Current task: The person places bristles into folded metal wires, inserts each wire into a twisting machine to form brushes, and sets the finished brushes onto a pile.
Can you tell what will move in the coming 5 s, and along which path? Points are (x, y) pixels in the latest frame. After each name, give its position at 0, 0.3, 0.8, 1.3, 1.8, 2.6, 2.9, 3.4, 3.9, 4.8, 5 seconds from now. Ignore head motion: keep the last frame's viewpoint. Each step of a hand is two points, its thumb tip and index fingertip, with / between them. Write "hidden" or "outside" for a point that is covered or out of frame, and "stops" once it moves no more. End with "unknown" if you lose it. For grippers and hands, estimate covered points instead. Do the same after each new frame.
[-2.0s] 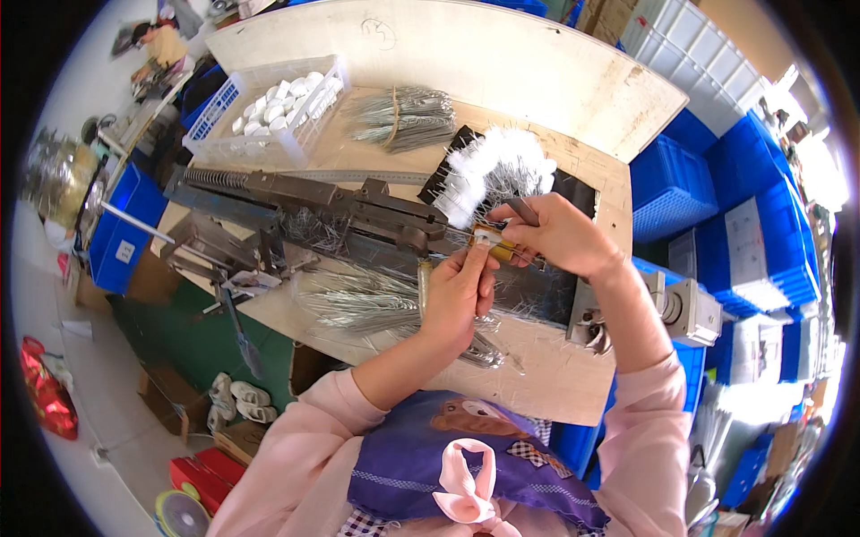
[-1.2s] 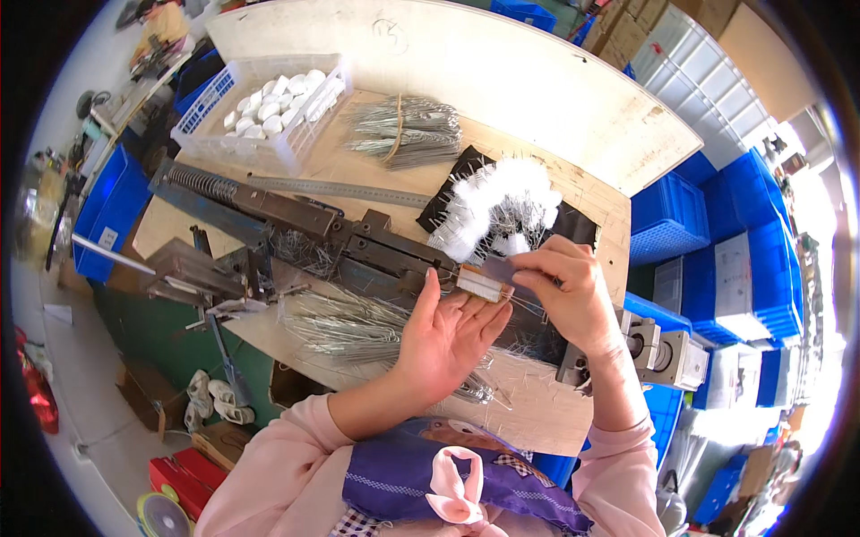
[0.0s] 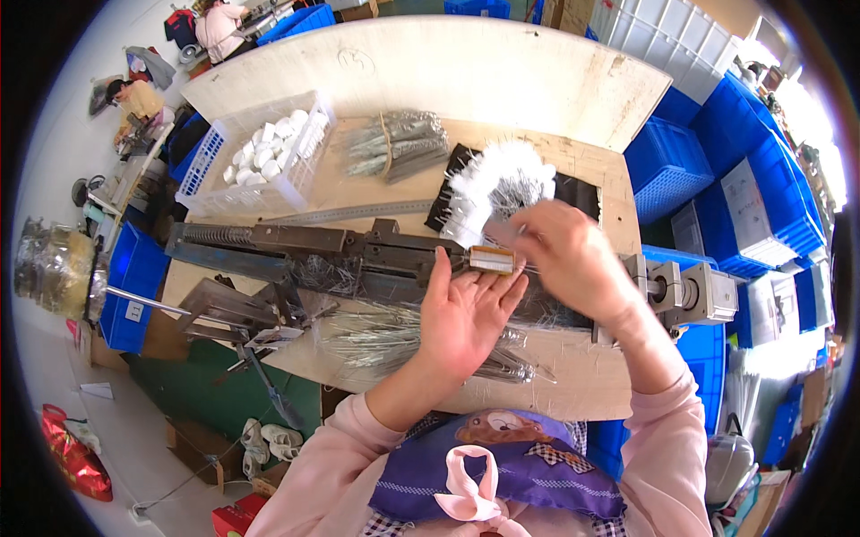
yellow bristle holder: (493, 260) (484, 261) (491, 271) (544, 281) stops
flat metal scraper: (503, 232) (499, 257) (523, 289) (592, 384) (658, 327) (532, 280) (531, 281) (554, 271) (486, 255) hidden hidden
cream-handled clamp lever: (446, 320) (446, 320) (446, 320) (446, 320) (446, 320) (443, 288) (451, 321) stops
blue-handled cutter lever: (284, 407) (284, 407) (284, 407) (284, 407) (259, 388) (281, 409) stops
folded metal wire: hidden hidden hidden hidden hidden (399, 279) (334, 352) (534, 267) (457, 258) (519, 268) (519, 268)
left hand: (440, 249)/(503, 251) (426, 253)/(484, 246) (467, 251)/(489, 255) (439, 398)/(457, 358) (273, 390)/(227, 381) (423, 307)/(446, 323) (368, 373)/(389, 382) (519, 283)/(510, 287) (397, 297)/(426, 326) (315, 315)/(334, 318) (326, 322)/(346, 328)
right hand: (522, 252)/(511, 229) (524, 279)/(512, 244) (544, 314)/(536, 294) (577, 380)/(582, 374) (640, 314)/(630, 318) (544, 278)/(531, 265) (535, 273)/(531, 264) (543, 272)/(547, 262) (474, 262)/(477, 251) (545, 266)/(553, 259) (545, 282)/(554, 271)

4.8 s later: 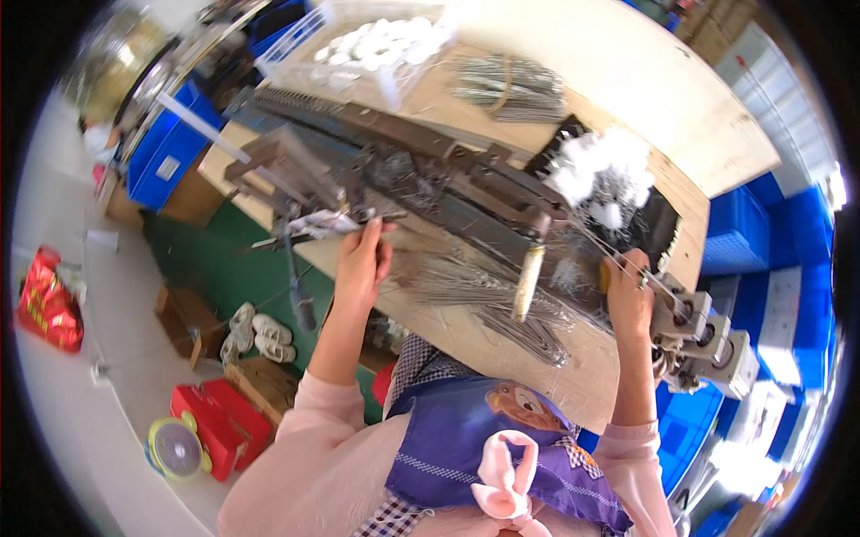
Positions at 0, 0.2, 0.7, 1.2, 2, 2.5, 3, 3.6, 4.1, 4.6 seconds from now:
yellow bristle holder: (605, 275) (602, 278) (583, 356) (594, 246) (586, 228) (584, 237) (584, 235) (584, 239) (597, 274) (597, 274)
flat metal scraper: hidden hidden (592, 350) (596, 229) (585, 237) (592, 230) (653, 236) (621, 235) (602, 305) (582, 357)
blue-handled cutter lever: (302, 306) (302, 306) (302, 306) (302, 306) (302, 306) (302, 306) (302, 306) (302, 306) (302, 306) (232, 295)
white bristle wire brush: hidden (378, 224) (581, 232) (578, 235) (571, 237) (581, 239) (584, 236) (591, 231) (592, 241) (592, 241)
left hand: (371, 219)/(389, 229) (386, 230)/(403, 244) (581, 241)/(587, 264) (575, 238)/(583, 261) (538, 210)/(606, 234) (539, 207)/(596, 230) (529, 205)/(590, 226) (538, 198)/(587, 218) (568, 299)/(578, 275) (245, 290)/(213, 274)
right hand: (611, 265)/(621, 262) (604, 279)/(614, 273) (601, 339)/(605, 331) (598, 237)/(589, 225) (612, 267)/(600, 232) (605, 240)/(601, 230) (650, 243)/(654, 221) (626, 279)/(630, 243) (562, 340)/(563, 331) (581, 356)/(586, 350)

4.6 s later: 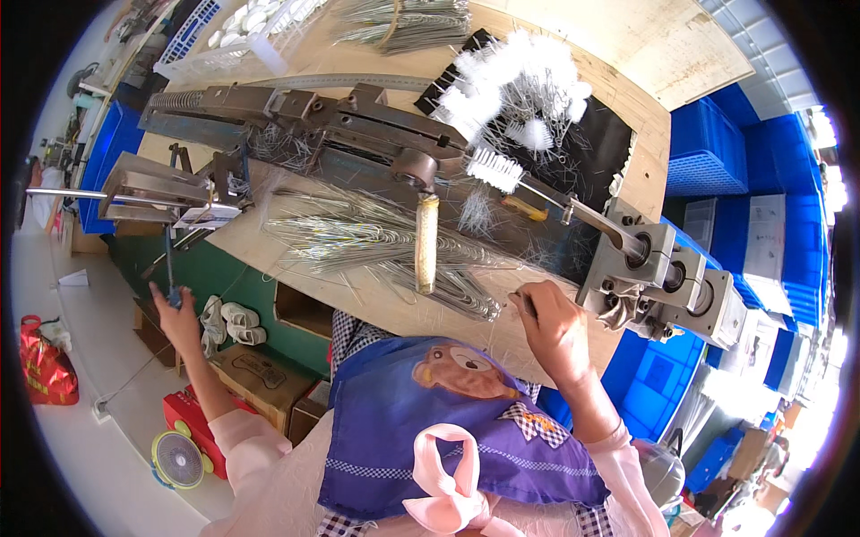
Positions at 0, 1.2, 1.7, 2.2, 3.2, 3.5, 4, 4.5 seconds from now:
flat metal scraper: (525, 306) (548, 313) (640, 295) (524, 206) (538, 187) (484, 157) (481, 161) hidden
cream-handled clamp lever: (426, 243) (426, 243) (426, 243) (420, 198) (304, 193) (304, 193) (409, 221) (405, 224)
blue-handled cutter lever: (175, 298) (199, 311) (199, 311) (199, 311) (199, 311) (199, 311) (199, 311) (213, 270)
folded metal wire: hidden hidden hidden (388, 201) (508, 162) (444, 144) (450, 153) (529, 187)
left hand: (185, 290)/(156, 283) (468, 294)/(509, 281) (468, 273)/(484, 257) (409, 236)/(433, 282) (471, 161)/(474, 159) (394, 214)/(421, 242) (431, 237)/(428, 207) (222, 270)/(205, 258)
right hand: (524, 305)/(528, 297) (547, 314)/(549, 304) (629, 280)/(634, 257) (539, 206)/(541, 196) (528, 180)/(528, 170) (469, 159)/(477, 151) (462, 180)/(473, 168) (525, 243)/(535, 203)

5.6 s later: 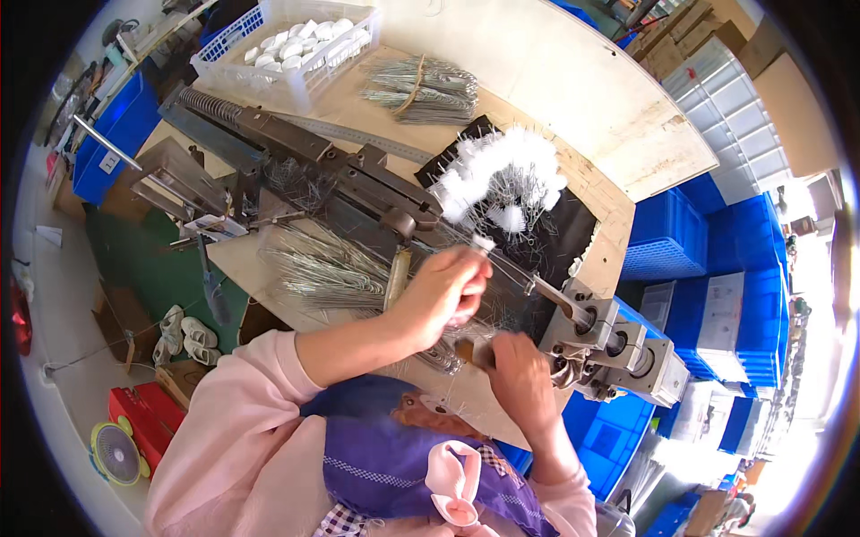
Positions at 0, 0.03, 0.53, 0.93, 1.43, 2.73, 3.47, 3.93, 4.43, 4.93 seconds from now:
yellow bristle holder: (466, 350) (470, 361) (483, 246) (491, 244) (474, 237) (469, 233) (470, 232) (468, 239) (489, 279) (489, 279)
flat metal scraper: (484, 354) (489, 360) (503, 233) (504, 219) (489, 223) (478, 229) (520, 243) (511, 243) (498, 369) (589, 386)
blue-handled cutter lever: (215, 298) (215, 298) (215, 298) (215, 298) (215, 298) (215, 298) (215, 298) (215, 298) (215, 298) (156, 293)
left hand: (483, 254)/(486, 276) (471, 240)/(477, 265) (468, 241)/(477, 265) (463, 222)/(511, 250) (417, 211)/(490, 233) (411, 198)/(480, 226) (406, 198)/(479, 218) (424, 194)/(476, 216) (435, 346)/(470, 329) (161, 295)/(127, 275)
right hand: (500, 341)/(501, 334) (506, 356)/(506, 350) (495, 243)/(489, 238) (498, 229)/(493, 237) (509, 232)/(508, 220) (503, 243)/(497, 231) (529, 268)/(533, 237) (524, 284)/(529, 259) (487, 364)/(503, 358) (561, 372)/(560, 373)

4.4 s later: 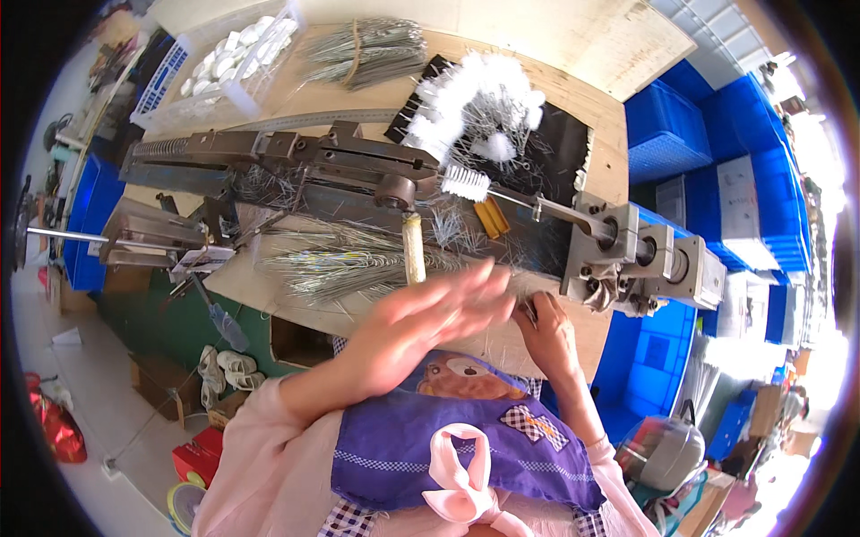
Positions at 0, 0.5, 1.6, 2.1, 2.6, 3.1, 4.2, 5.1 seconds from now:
yellow bristle holder: (490, 217) (490, 217) (490, 217) hidden hidden hidden (605, 261) (481, 185)
flat metal scraper: (528, 313) (624, 310) (503, 232) (539, 206) (454, 176) (453, 188) (642, 256) (490, 153)
cream-handled clamp lever: (414, 250) (414, 250) (305, 220) (303, 228) (303, 228) (403, 238) stops
blue-handled cutter lever: (227, 328) (178, 345) (209, 341) stops
white bristle wire brush: (465, 183) (465, 183) (466, 201) hidden hidden hidden hidden hidden
white bristle wire brush: hidden hidden hidden hidden hidden hidden (491, 187) (473, 188)
folded metal wire: hidden hidden (237, 202) (519, 214) (420, 172) hidden (513, 200) hidden
left hand: (447, 308)/(479, 280) (184, 344)/(147, 339) (242, 222)/(261, 245) (512, 228)/(508, 233) (414, 275)/(406, 263) (415, 253)/(415, 245) (493, 192)/(502, 220) (445, 168)/(510, 178)
right hand: (516, 310)/(530, 300) (591, 302)/(590, 303) (512, 229)/(502, 210) (525, 216)/(536, 202) (439, 181)/(444, 163) (461, 183)/(451, 169) (612, 237)/(616, 234) (494, 165)/(487, 153)

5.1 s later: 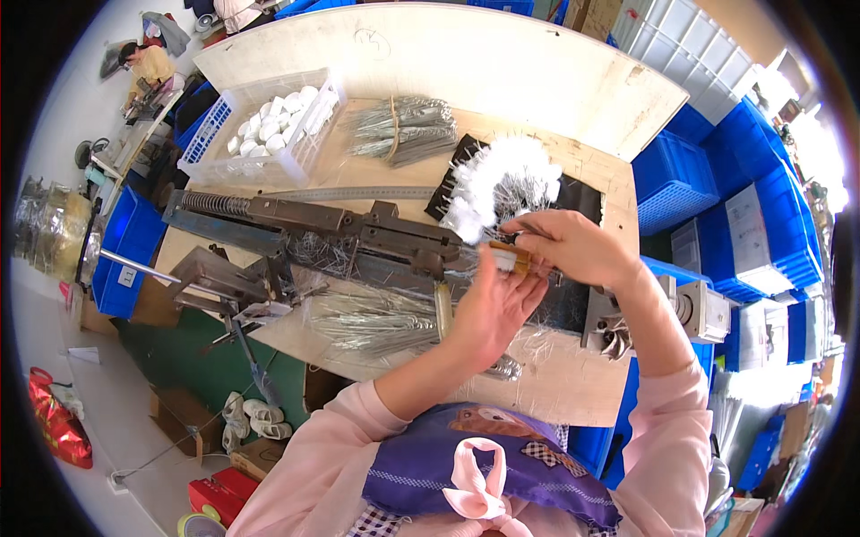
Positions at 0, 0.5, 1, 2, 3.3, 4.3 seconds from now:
yellow bristle holder: (511, 258) (486, 253) (487, 257) (513, 282) (524, 288) hidden
flat metal scraper: (517, 230) (500, 245) (495, 251) (535, 358) (596, 288) (561, 279)
white bristle wire brush: (504, 260) (486, 257) (487, 259) (497, 256) (497, 256) hidden
folded metal wire: hidden hidden hidden hidden (417, 310) (541, 278)
left hand: (481, 244)/(534, 250) (433, 248)/(494, 244) (436, 243)/(499, 245) (496, 282)/(506, 281) (421, 336)/(433, 344) (535, 296)/(529, 299)
right hand: (521, 240)/(514, 229) (523, 249)/(517, 239) (522, 261)/(505, 249) (532, 358)/(534, 342) (580, 283)/(580, 271) (553, 286)/(560, 274)

